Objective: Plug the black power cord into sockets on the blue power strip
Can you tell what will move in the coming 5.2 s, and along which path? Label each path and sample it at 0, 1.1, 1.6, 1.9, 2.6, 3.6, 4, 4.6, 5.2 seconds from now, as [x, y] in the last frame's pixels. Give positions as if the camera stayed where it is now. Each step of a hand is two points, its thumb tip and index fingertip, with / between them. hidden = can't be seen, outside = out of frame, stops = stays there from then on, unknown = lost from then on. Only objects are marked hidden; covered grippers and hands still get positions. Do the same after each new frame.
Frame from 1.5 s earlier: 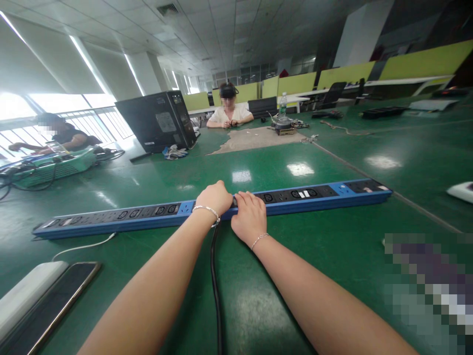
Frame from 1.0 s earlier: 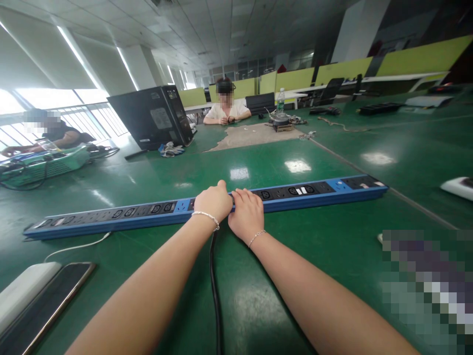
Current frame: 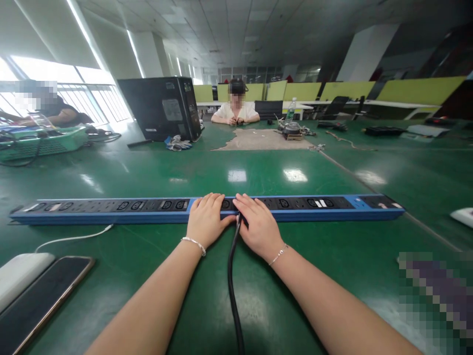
black power cord: [230, 270] [248, 267] [317, 257] [340, 260] [337, 265] [342, 277] [336, 280] [333, 280] [387, 297]
right hand: [240, 215]/[231, 201] [243, 197]/[246, 189] [287, 187]/[281, 187] [303, 188]/[298, 188] [305, 193]/[301, 190] [298, 194]/[294, 192] [298, 199]/[295, 194] [299, 200]/[296, 194] [362, 193]/[352, 190]

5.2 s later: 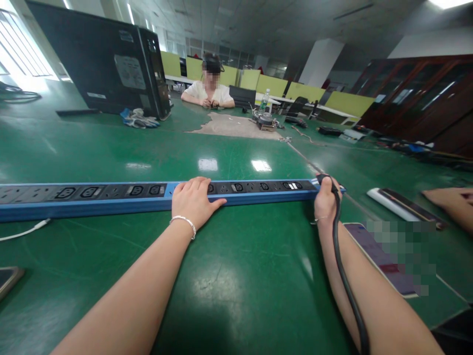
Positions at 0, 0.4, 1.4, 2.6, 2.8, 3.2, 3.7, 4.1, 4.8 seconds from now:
black power cord: [337, 252] [338, 253] [339, 250] [344, 248] [357, 253] [350, 250] [347, 251] [345, 253] [343, 261]
right hand: [327, 177]/[318, 175] [318, 180]/[316, 181] [314, 181]/[312, 181] [326, 179]/[321, 182] [348, 181]/[337, 183] [332, 179]/[327, 180] [325, 180]/[323, 177] [324, 179]/[322, 178] [322, 182]/[319, 179]

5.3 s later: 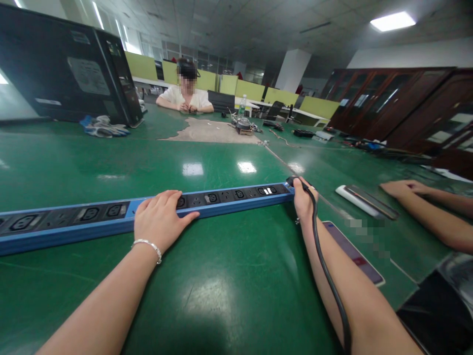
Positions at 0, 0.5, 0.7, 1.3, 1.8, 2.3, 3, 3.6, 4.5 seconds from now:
black power cord: [321, 256] [315, 257] [313, 259] [315, 257] [295, 256] [289, 255] [278, 254] [275, 253] [226, 256]
right hand: [297, 180]/[294, 179] [287, 183]/[285, 182] [286, 185]/[284, 183] [294, 182]/[289, 180] [264, 185]/[260, 183] [257, 185]/[254, 184] [252, 192]/[252, 185] [253, 190]/[251, 186] [200, 191]/[198, 191]

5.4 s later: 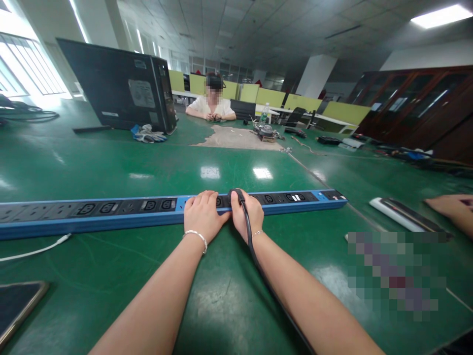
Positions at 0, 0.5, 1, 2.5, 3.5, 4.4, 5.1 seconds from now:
black power cord: [254, 256] [261, 260] [259, 258] [239, 266] [174, 267] [155, 279] [165, 279]
left hand: [228, 209]/[219, 195] [230, 211]/[219, 195] [228, 210]/[219, 195] [232, 205]/[237, 196] [180, 181]/[173, 176] [183, 203]/[180, 193] [188, 207]/[188, 199]
right hand: [234, 193]/[232, 193] [237, 191]/[232, 199] [235, 190]/[231, 197] [237, 208]/[232, 193] [241, 211]/[233, 195] stops

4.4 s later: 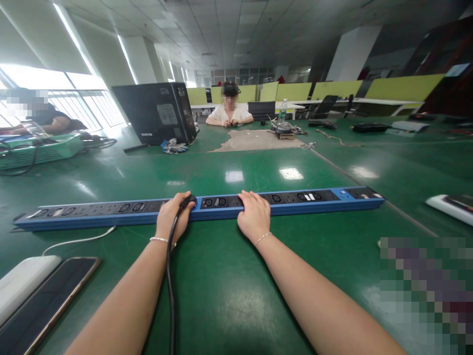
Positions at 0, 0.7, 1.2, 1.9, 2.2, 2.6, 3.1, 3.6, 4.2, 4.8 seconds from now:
black power cord: [169, 266] [175, 267] [156, 264] [116, 270] [117, 272] [120, 273] [124, 278] [130, 282] [147, 267] [171, 269]
left hand: [192, 203]/[190, 194] [196, 207]/[197, 199] [166, 197]/[160, 188] [146, 202]/[144, 193] [147, 203]/[145, 195] [150, 208]/[148, 199] [151, 208]/[150, 200] [150, 208]/[150, 200] [172, 201]/[167, 190] [195, 204]/[195, 196]

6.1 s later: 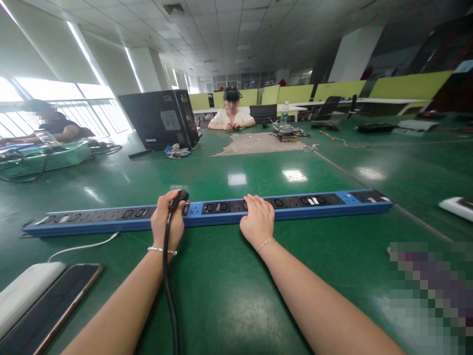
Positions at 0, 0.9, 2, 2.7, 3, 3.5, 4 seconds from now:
black power cord: [165, 264] [213, 265] [222, 267] [226, 269] [227, 270] [228, 265] [230, 261]
left hand: [183, 203]/[179, 195] [235, 205]/[235, 196] [236, 206]/[239, 199] [233, 208]/[239, 201] [232, 209]/[228, 198] [228, 210]/[233, 201] [229, 206]/[232, 202]
right hand: [248, 214]/[244, 198] [248, 211]/[243, 198] [247, 211]/[244, 198] [242, 214]/[238, 196] [237, 213]/[230, 199] [239, 209]/[230, 200] [234, 206]/[230, 201]

